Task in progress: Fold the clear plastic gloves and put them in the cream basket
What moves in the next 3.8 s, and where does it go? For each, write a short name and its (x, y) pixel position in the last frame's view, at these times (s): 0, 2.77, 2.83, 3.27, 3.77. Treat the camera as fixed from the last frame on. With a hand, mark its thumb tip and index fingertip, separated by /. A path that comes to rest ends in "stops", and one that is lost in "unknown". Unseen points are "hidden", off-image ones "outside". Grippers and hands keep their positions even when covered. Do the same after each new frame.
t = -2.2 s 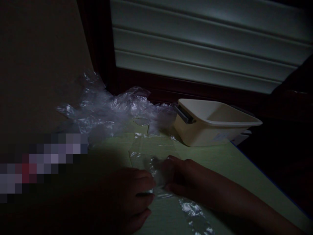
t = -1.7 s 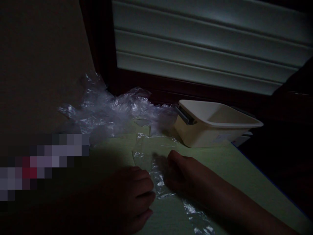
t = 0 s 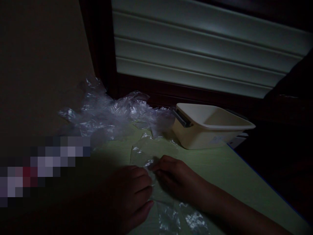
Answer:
left hand: (151, 198)/(150, 200) (154, 222)/(153, 212) unknown
right hand: (158, 173)/(148, 177) (164, 178)/(164, 182) (163, 180)/(161, 186) (163, 168)/(160, 172) (168, 163)/(166, 169)

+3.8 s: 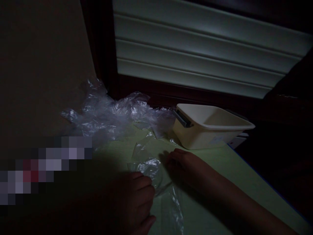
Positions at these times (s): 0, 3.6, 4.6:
clear plastic glove: (155, 176) (153, 166) (152, 166)
left hand: (154, 212)/(151, 210) (154, 198)/(152, 200) unknown
right hand: (169, 163)/(167, 169) (168, 186)/(167, 191) (158, 186)/(153, 194)

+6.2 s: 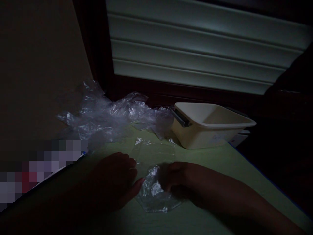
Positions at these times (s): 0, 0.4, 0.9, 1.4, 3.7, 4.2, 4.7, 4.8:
clear plastic glove: (155, 176) (153, 177) (155, 181) (156, 188) (155, 186) (155, 186) (159, 184) (159, 185)
left hand: (142, 174)/(132, 180) (141, 177)/(139, 175) (141, 177)/(139, 179) (134, 156)/(140, 152) unknown
right hand: (174, 187)/(161, 200) (169, 186)/(153, 189) (170, 177)/(157, 179) (170, 154)/(165, 157) (167, 159)/(171, 158) (172, 158)/(173, 159) (180, 160)/(171, 163) (178, 160)/(172, 165)

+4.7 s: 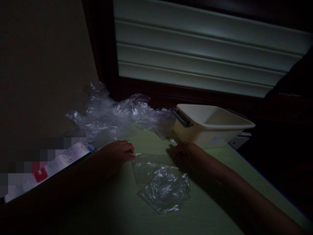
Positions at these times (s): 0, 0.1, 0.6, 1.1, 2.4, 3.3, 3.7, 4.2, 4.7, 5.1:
clear plastic glove: (160, 181) (161, 182) (156, 186) (159, 184) (158, 175) stops
left hand: (126, 155)/(133, 162) (126, 156)/(132, 162) (134, 163)/(137, 166) (136, 165)/(136, 168) (136, 153)/(140, 145) (139, 156)/(137, 159) (138, 159)/(139, 156) (138, 160)/(139, 156) (134, 157)/(139, 152) (133, 154)/(136, 160)
right hand: (181, 159)/(173, 162) (179, 158)/(173, 164) (154, 166)/(142, 159) (165, 169)/(148, 163) (174, 151)/(176, 156) (171, 164)/(173, 159) (173, 161)/(175, 159) (175, 164)/(177, 162) (174, 165)/(175, 161) (179, 163)/(179, 164)

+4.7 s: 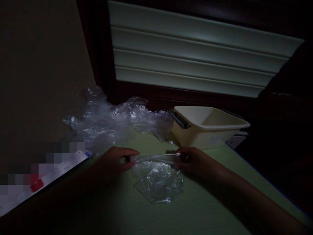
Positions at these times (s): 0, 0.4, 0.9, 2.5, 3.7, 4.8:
clear plastic glove: (157, 176) (157, 178) (159, 179) (141, 172) (161, 180) (156, 172)
left hand: (134, 161)/(138, 155) (132, 158)/(136, 164) (130, 163)/(134, 170) (130, 174)/(140, 175) (125, 173)/(140, 176) (138, 170)/(141, 164)
right hand: (174, 167)/(175, 163) (179, 165)/(179, 166) (186, 160)/(170, 156) (140, 203)/(142, 169) (191, 187)/(180, 172) (170, 160)/(175, 163)

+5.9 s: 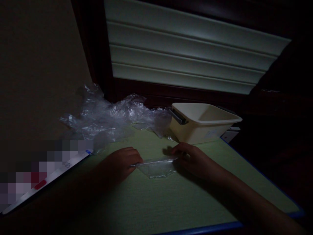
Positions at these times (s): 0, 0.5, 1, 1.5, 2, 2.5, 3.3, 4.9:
clear plastic glove: (156, 166) (152, 166) (150, 168) (149, 167) (140, 165) (149, 166) (141, 164) (151, 160)
left hand: (135, 162)/(141, 168) (133, 161)/(139, 169) (129, 165)/(143, 163) (130, 191)/(141, 175) (131, 194)/(141, 177) (132, 195)/(142, 178) (129, 197)/(141, 184) (148, 174)/(151, 178)
right hand: (181, 159)/(171, 156) (163, 174)/(157, 166) (161, 180)/(155, 177) (163, 176)/(158, 181) (142, 191)/(140, 161) (159, 187)/(157, 162) (161, 179)/(147, 167) (164, 172)/(157, 176)

